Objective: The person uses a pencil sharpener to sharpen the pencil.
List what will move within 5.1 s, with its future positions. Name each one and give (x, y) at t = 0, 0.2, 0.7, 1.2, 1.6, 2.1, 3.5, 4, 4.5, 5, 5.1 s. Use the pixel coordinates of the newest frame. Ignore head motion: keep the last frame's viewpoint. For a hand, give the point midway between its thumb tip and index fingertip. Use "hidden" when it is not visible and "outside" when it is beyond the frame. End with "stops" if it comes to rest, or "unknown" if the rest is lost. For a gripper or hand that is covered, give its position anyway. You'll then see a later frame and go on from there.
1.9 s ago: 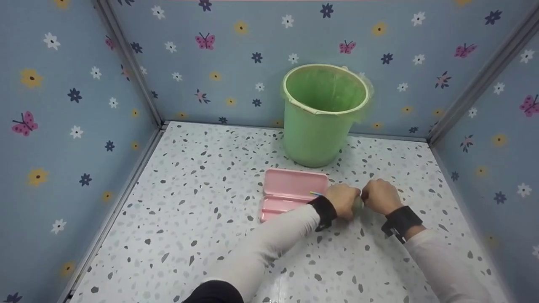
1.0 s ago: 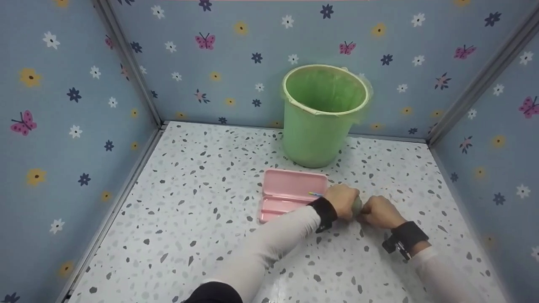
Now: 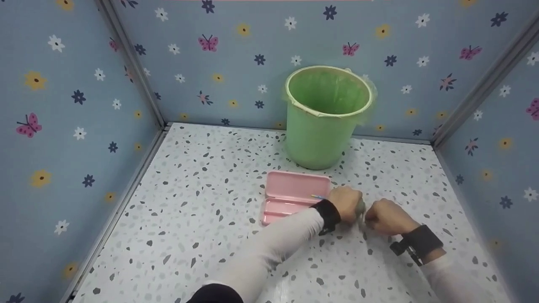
right hand: (366, 223) (370, 219) (366, 212) (366, 201) (363, 196) (361, 205) (361, 223) (367, 217) (369, 210) (365, 197) (363, 197)

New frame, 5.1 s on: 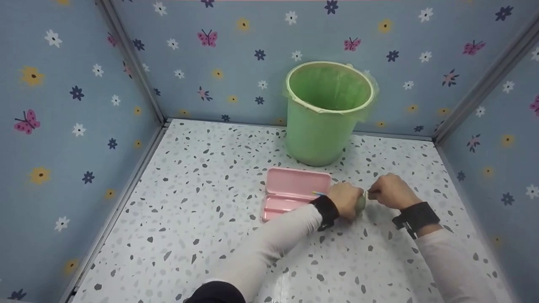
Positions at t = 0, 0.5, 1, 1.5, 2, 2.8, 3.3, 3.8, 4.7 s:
right hand: (364, 194) (361, 206) (358, 216) (359, 218) (364, 205) (359, 196) (359, 210) (361, 213) (359, 200)

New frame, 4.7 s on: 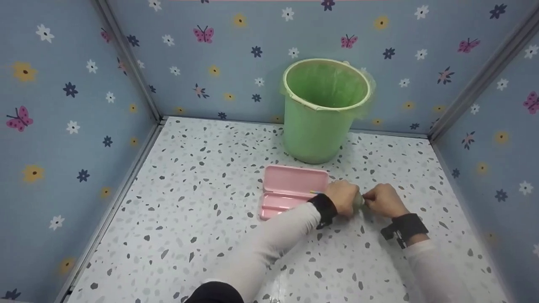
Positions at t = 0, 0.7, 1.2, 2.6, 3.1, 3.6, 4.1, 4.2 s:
green pencil sharpener: (357, 200) (357, 200) (339, 196) stops
blue pencil: (318, 194) hidden hidden (328, 195) (326, 195) (311, 187) (309, 165) (308, 164)
left hand: (344, 200) (350, 193) (325, 191) (320, 194) (316, 195) (299, 188) (303, 171) (303, 171)
right hand: (356, 197) (354, 203) (327, 196) stops

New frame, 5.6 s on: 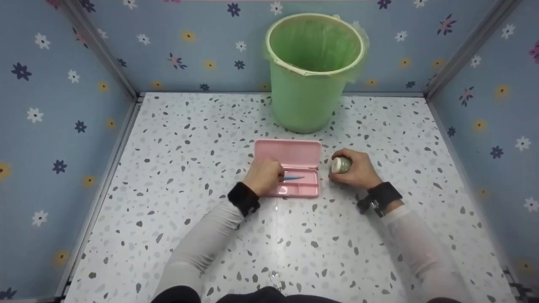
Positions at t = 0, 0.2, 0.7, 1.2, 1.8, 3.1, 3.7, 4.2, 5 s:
green pencil sharpener: (340, 165) (340, 166) (340, 164) (334, 138) (309, 139) (303, 155) (298, 157) (288, 151) (296, 159)
clear shavings drawer: hidden hidden hidden hidden hidden (312, 165) (311, 167) (314, 158) (342, 94)
left hand: (275, 173) (273, 174) (287, 170) (319, 157) (303, 143) (300, 159) (296, 159) (288, 153) (293, 163)
right hand: (324, 163) (327, 166) (329, 161) (323, 132) (307, 139) (299, 160) (301, 162) (313, 155) (341, 93)

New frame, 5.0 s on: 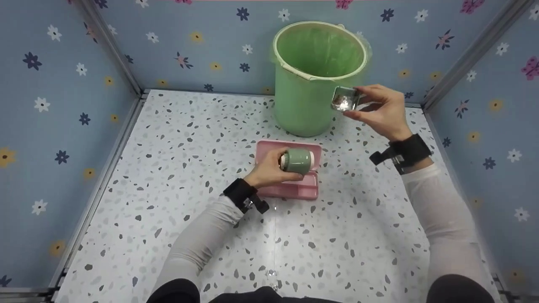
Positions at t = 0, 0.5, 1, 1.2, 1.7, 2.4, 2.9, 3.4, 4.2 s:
clear shavings drawer: (344, 99) (350, 61) (347, 54) (346, 53) (338, 54) (330, 54) (336, 51) (354, 69) (317, 155)
right hand: (344, 99) (347, 57) (344, 47) (342, 49) (334, 50) (322, 49) (333, 44) (352, 66) (317, 153)

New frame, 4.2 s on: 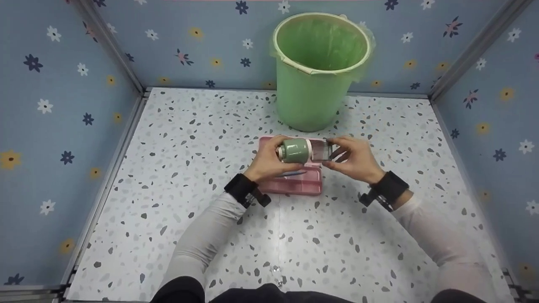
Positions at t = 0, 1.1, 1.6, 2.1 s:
green pencil sharpener: (295, 151) (315, 153) (336, 157) (350, 170)
clear shavings drawer: (320, 151) (325, 162) hidden hidden
left hand: (293, 152) (312, 155) (327, 156) (339, 168)
right hand: (320, 148) (312, 160) (332, 162) (343, 173)

